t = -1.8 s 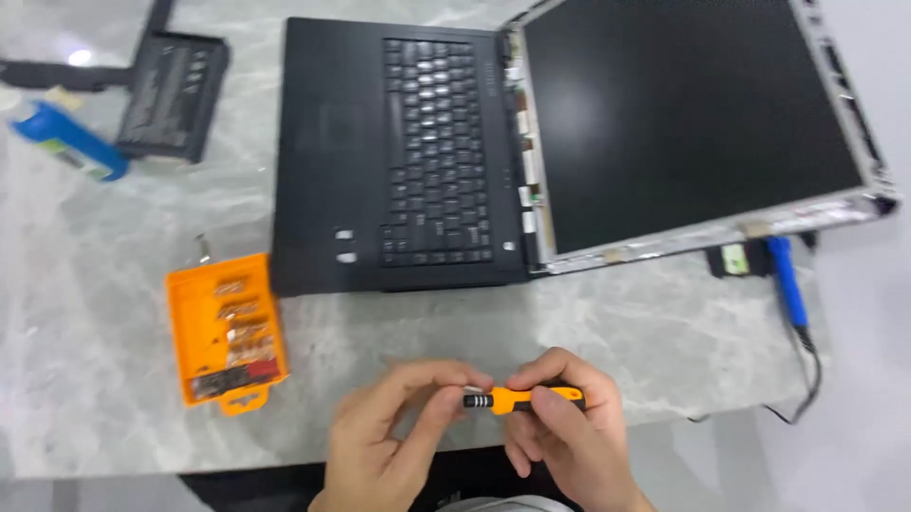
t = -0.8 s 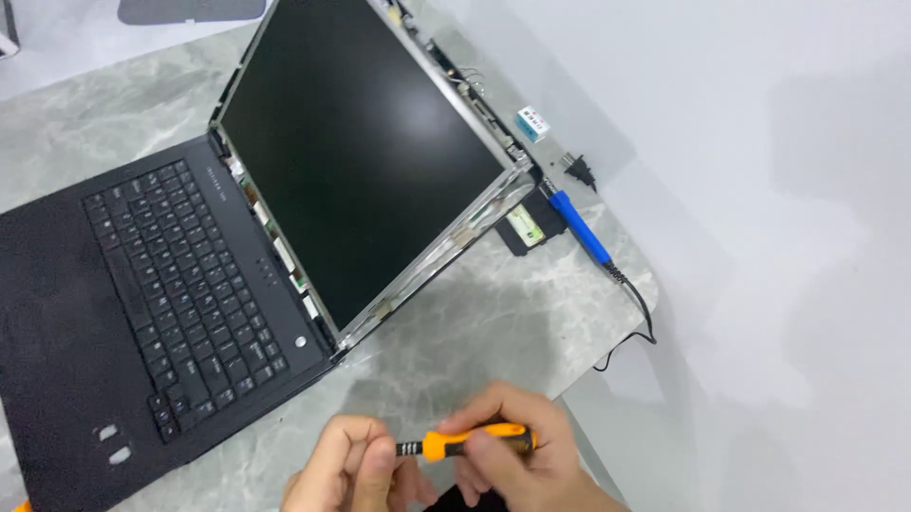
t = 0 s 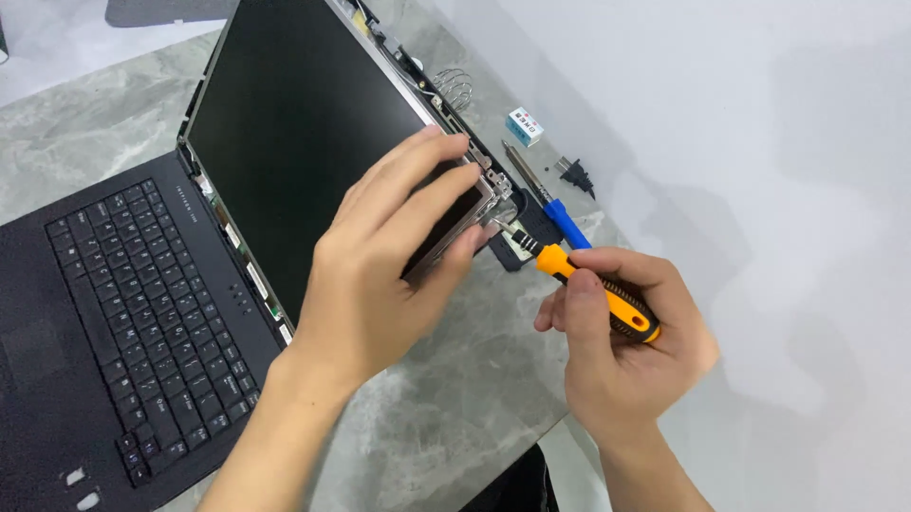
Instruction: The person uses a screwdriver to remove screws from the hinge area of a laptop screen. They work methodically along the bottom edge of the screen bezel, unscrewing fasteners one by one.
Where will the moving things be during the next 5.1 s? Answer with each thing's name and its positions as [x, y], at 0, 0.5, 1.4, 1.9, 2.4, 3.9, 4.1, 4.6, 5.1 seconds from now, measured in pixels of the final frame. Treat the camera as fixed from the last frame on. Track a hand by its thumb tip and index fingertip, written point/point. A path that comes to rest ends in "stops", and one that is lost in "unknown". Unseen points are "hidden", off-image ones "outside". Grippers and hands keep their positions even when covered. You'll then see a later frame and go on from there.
orange and black screwdriver: [581, 283] [562, 283] [554, 287] [541, 292] [545, 289] stops
left hand: [476, 223]/[475, 170] [469, 227]/[461, 202] [469, 230]/[462, 205] [465, 219]/[444, 232] [453, 226]/[439, 223] [450, 226]/[436, 229] stops
right hand: [586, 268]/[581, 266] [567, 270]/[561, 264] [549, 283]/[558, 272] [536, 293]/[531, 270] [534, 284]/[534, 266] [540, 267]/[528, 264] [542, 274]/[523, 270] [538, 274]/[530, 260] [532, 279]/[540, 252]

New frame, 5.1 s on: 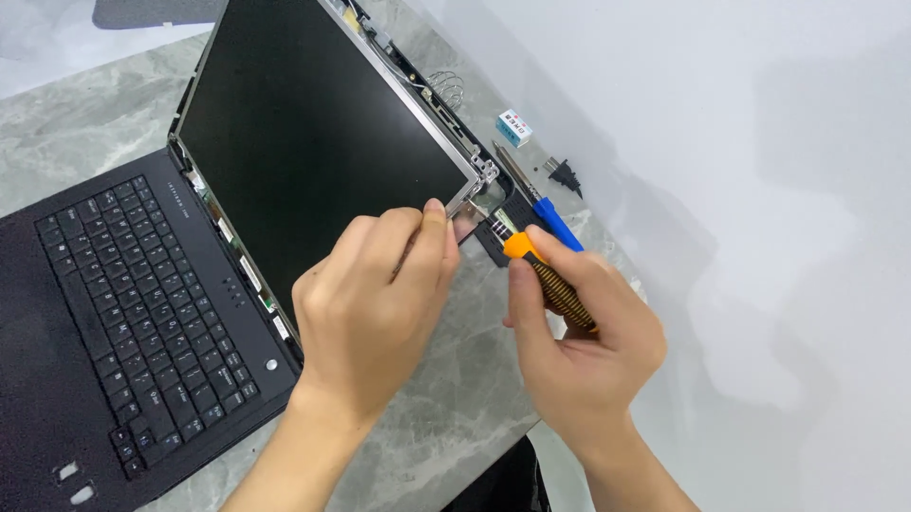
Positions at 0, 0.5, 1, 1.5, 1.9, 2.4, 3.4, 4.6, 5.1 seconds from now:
orange and black screwdriver: [538, 272] [532, 276] [527, 278] [525, 282] [541, 273] [529, 273] [533, 273] [531, 272] [517, 276]
right hand: [523, 265]/[531, 239] [510, 265]/[520, 244] [511, 266]/[504, 263] [492, 261]/[507, 240] [555, 261]/[552, 276] [541, 283]/[518, 264] [545, 270]/[548, 222] [515, 261]/[525, 238] [512, 271]/[510, 256]

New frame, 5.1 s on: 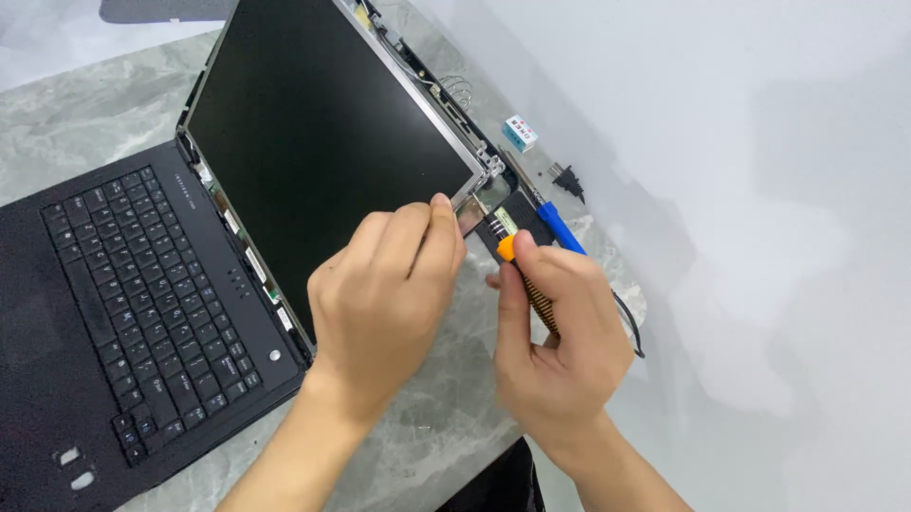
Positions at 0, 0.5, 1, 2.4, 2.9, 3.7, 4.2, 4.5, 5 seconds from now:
orange and black screwdriver: [521, 270] [527, 269] [529, 271] [537, 266] [535, 265] [528, 266] [554, 277] [538, 278] [494, 307]
left hand: [443, 205]/[439, 215] [446, 207]/[438, 211] [442, 208]/[438, 215] [444, 206]/[436, 216] [444, 205]/[436, 216] [435, 203]/[433, 224] [451, 213]/[440, 213] [449, 212]/[441, 212] [414, 299]/[434, 267]
right hand: [516, 266]/[514, 251] [538, 265]/[523, 233] [502, 256]/[499, 257] [534, 264]/[534, 247] [561, 263]/[549, 208] [509, 254]/[495, 248] [548, 275]/[545, 254] [536, 272]/[526, 254] [498, 306]/[481, 284]

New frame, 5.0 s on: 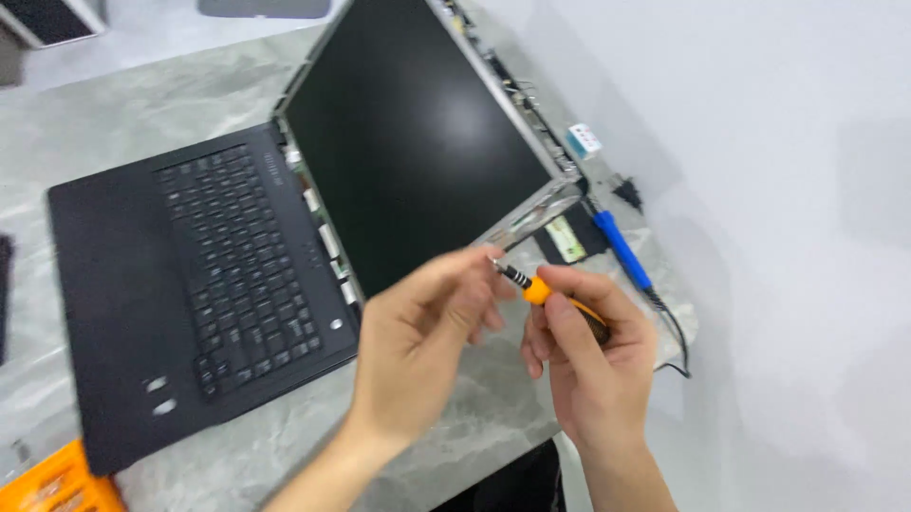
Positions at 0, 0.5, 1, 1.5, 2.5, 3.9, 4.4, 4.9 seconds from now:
orange and black screwdriver: [552, 302] [457, 378] [449, 400] [451, 395] [597, 270] [645, 170] [593, 204] [610, 203]
left hand: [483, 282]/[503, 256] [378, 403]/[387, 389] outside outside [489, 238]/[488, 241] [486, 241]/[484, 243] [478, 241]/[482, 242] [478, 241]/[484, 242]
right hand: [555, 301]/[542, 278] [451, 377]/[442, 361] [443, 395]/[437, 378] [448, 394]/[437, 378] [600, 269]/[587, 251] [587, 205]/[619, 156] [568, 198]/[559, 160] [567, 183]/[562, 167]

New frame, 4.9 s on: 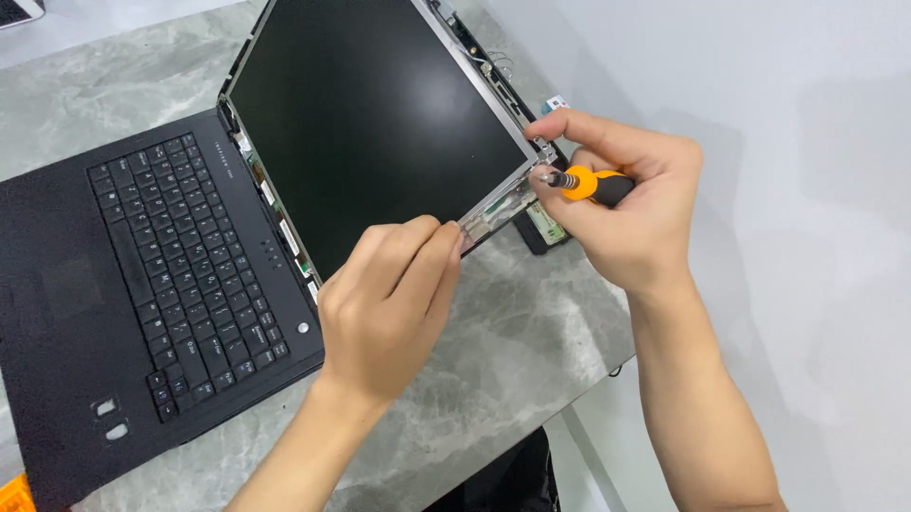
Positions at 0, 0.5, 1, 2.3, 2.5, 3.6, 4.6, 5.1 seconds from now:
orange and black screwdriver: [588, 185] [590, 188] [597, 198] [570, 238] [430, 367] [429, 353] stops
left hand: [444, 234]/[452, 235] [443, 231]/[450, 236] [425, 250]/[442, 242] [352, 313]/[350, 296] [377, 326]/[352, 287] [339, 318]/[345, 256] stops
right hand: [540, 164]/[534, 147] [538, 163]/[532, 141] [538, 176]/[540, 143] [590, 289]/[559, 226] [429, 376]/[423, 338] [438, 356]/[418, 330] [437, 362]/[417, 330] [445, 366]/[421, 331]

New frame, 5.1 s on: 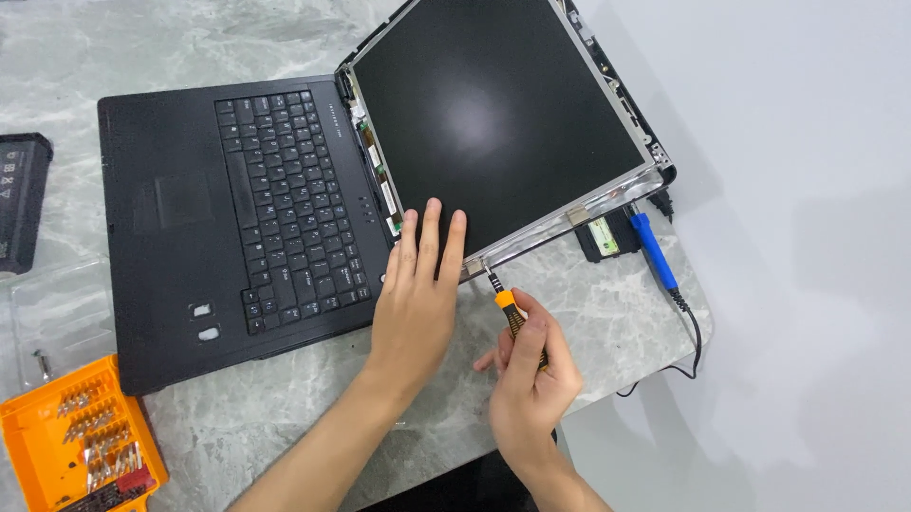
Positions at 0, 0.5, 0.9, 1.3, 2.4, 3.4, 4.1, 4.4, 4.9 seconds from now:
left hand: [435, 275]/[459, 219] [435, 276]/[460, 218] [430, 278]/[460, 219] [434, 277]/[461, 219] [472, 272]/[461, 214] stops
right hand: [537, 323]/[510, 295] [532, 322]/[507, 291] [532, 323]/[511, 293] [533, 323]/[509, 293] [539, 322]/[511, 292] [537, 321]/[510, 291] [520, 319]/[509, 289] [519, 316]/[513, 286] [513, 321]/[505, 283]

